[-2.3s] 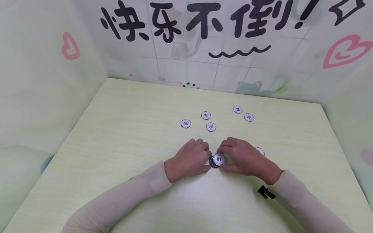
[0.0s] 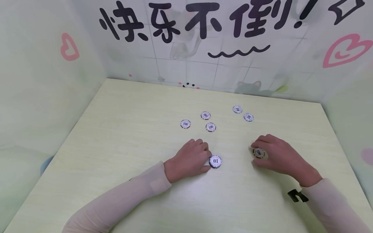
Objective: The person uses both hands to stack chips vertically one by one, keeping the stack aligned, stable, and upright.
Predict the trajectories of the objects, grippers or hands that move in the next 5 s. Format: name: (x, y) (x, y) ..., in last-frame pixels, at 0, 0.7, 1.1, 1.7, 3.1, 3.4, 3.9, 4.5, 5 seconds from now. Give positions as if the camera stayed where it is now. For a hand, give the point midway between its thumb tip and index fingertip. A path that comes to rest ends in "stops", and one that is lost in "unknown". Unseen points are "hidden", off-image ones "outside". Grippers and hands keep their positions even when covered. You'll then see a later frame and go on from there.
white 100 poker chip: (259, 153) (259, 152) (258, 152) (249, 152) (222, 157) (218, 159) stops
right hand: (247, 155) (254, 154) (253, 154) (246, 154) (220, 158) (216, 160) (214, 160) (215, 159) (228, 141)

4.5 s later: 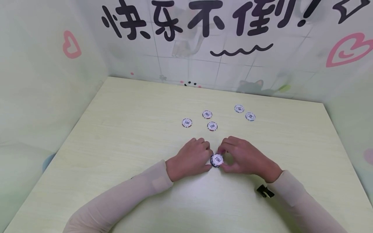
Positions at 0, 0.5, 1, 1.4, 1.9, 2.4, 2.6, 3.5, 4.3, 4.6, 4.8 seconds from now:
white 10 poker chip: (251, 116) (251, 116) (251, 116) (251, 116) (250, 117) (250, 120) (251, 121) (248, 128) (239, 138) (236, 141) (235, 144)
right hand: (215, 159) (229, 141) (240, 126) (244, 118) (244, 118) (245, 121) (245, 122) (243, 129) (234, 139) (231, 143) (229, 145)

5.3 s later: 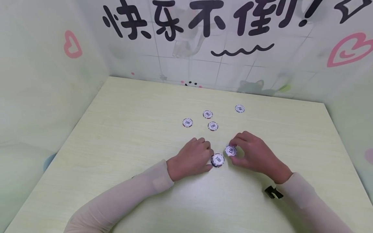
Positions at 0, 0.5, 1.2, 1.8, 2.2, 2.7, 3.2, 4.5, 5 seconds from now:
white 10 poker chip: (231, 151) (225, 156) (219, 159) stops
left hand: (205, 160) (205, 160) (204, 160) (204, 160) (204, 160) (194, 152) (185, 127) (178, 125) (183, 128)
right hand: (225, 152) (220, 157) (214, 159) (213, 160) (215, 160) stops

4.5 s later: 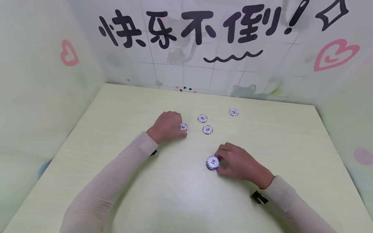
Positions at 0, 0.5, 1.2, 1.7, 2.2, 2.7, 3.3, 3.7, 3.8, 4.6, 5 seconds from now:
white 100 poker chip: (183, 127) (185, 131) (193, 140) (198, 148) (204, 155) (210, 158) (213, 161) stops
left hand: (174, 129) (179, 132) (185, 141) (191, 150) (198, 156) (202, 158) (207, 161) (207, 161) (207, 161) (203, 149) (203, 135)

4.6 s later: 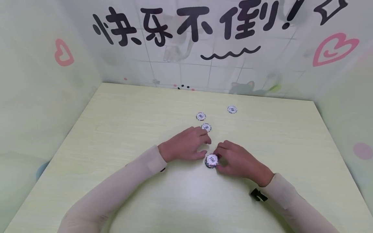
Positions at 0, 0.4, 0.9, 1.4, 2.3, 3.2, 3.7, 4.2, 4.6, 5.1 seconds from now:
white 100 poker chip: (206, 127) (206, 127) (206, 128) (205, 131) (202, 134) (205, 140) (208, 148) (210, 156) (212, 158) (213, 158)
left hand: (202, 148) (201, 133) (200, 128) (197, 132) (194, 135) (198, 141) (202, 149) (204, 155) (205, 158) (206, 158)

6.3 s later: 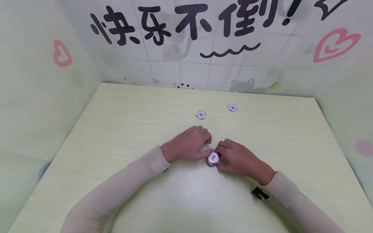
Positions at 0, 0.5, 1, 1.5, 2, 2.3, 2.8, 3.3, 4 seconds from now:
white 100 poker chip: (201, 115) (201, 115) (201, 115) (202, 115) (201, 118) (199, 121) (200, 128) (205, 136) (210, 148)
left hand: (204, 147) (200, 130) (196, 117) (196, 115) (192, 119) (190, 123) (192, 129) (198, 137) (204, 149)

